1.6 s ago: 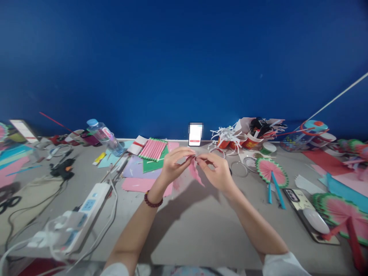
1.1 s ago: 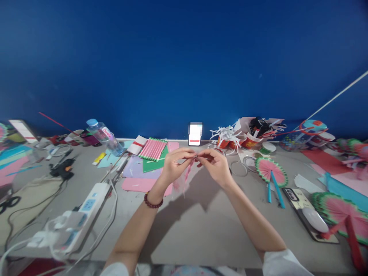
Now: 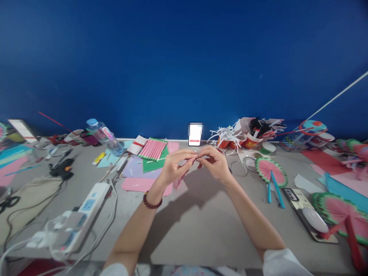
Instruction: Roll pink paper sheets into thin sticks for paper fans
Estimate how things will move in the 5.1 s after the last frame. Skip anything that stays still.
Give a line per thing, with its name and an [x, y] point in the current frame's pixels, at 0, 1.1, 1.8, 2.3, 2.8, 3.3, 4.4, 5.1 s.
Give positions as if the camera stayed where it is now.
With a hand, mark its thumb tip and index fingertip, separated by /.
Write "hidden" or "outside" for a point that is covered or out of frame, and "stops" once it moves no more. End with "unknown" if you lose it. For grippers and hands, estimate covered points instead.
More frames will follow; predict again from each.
pink paper sheet with green edges: [186, 168] [196, 158] [196, 156] [195, 159] stops

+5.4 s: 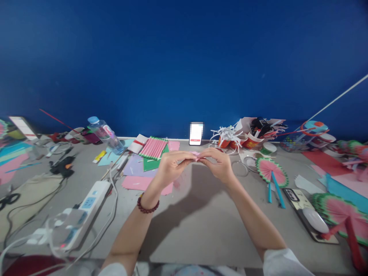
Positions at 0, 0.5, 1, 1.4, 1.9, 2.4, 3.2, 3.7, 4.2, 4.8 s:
pink paper sheet with green edges: [195, 156] [197, 154] [196, 153] [196, 154] [194, 154] [195, 154] [195, 154] [194, 160] [194, 157] [194, 165]
left hand: [194, 160]/[198, 160] [196, 162]/[199, 160] [192, 158]/[195, 159] [192, 158]/[194, 159] [192, 156]/[191, 157] [191, 156]/[190, 156] [189, 154]/[189, 155] [191, 156]/[191, 156] [193, 157]/[194, 156] [196, 156]/[196, 157]

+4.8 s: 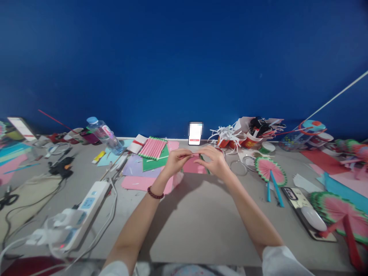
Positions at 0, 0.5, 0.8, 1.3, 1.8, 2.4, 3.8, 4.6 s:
pink paper sheet with green edges: [193, 165] [194, 157] [195, 156] [195, 156] [195, 158] [194, 156] [194, 161] [195, 161]

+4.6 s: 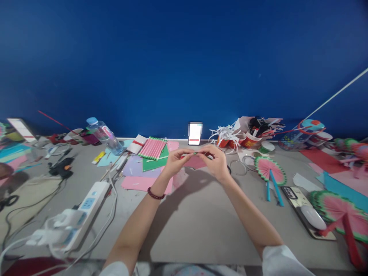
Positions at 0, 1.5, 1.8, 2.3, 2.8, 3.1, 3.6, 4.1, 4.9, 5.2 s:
pink paper sheet with green edges: [195, 161] [193, 163] [193, 163] [193, 162] [191, 167] [191, 169] [192, 169] [194, 164] stops
left hand: [193, 154]/[194, 153] [195, 156]/[197, 157] [195, 156]/[196, 158] [193, 158]/[196, 158] [193, 158]/[193, 163] [194, 159]/[193, 165] [192, 160]/[191, 165] [194, 162]/[191, 167] [194, 161]/[193, 162] [194, 160]/[194, 161]
right hand: [199, 154]/[198, 154] [200, 152]/[200, 154] [199, 154]/[198, 153] [201, 153]/[200, 155] [201, 153]/[200, 155] [198, 157]/[196, 159] [199, 156]/[198, 158] [197, 160]/[196, 162] [201, 158]/[201, 161] [201, 158]/[202, 161]

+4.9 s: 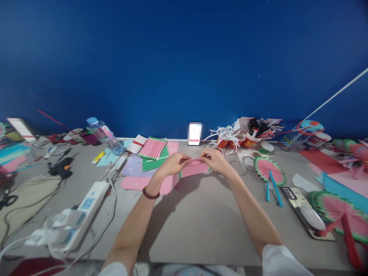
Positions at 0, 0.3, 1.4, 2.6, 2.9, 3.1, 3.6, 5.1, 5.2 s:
pink paper sheet with green edges: [194, 167] [193, 166] [193, 163] [192, 157] [193, 155] [193, 155] [193, 154] [185, 168] [185, 169]
left hand: [193, 161]/[193, 162] [193, 160]/[194, 162] [190, 157]/[194, 157] [190, 154]/[192, 155] [192, 154]/[191, 156] [192, 155]/[192, 156] [191, 155]/[191, 158] [193, 158]/[195, 159] [193, 159]/[195, 159]
right hand: [201, 158]/[201, 162] [200, 158]/[201, 161] [199, 157]/[200, 160] [196, 156]/[193, 154] [195, 156]/[194, 153] [196, 156]/[194, 153] [197, 155]/[194, 155] [199, 158]/[196, 158] [198, 158]/[196, 158]

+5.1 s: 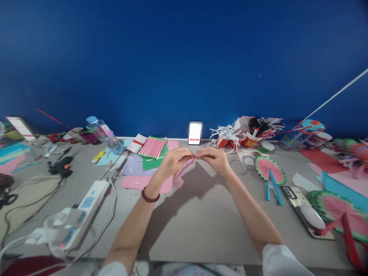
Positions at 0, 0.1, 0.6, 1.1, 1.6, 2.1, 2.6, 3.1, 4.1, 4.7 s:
pink paper sheet with green edges: [185, 167] [185, 168] [185, 167] [187, 165] [189, 168] [190, 169] [191, 159] [192, 156] [194, 162] [193, 163]

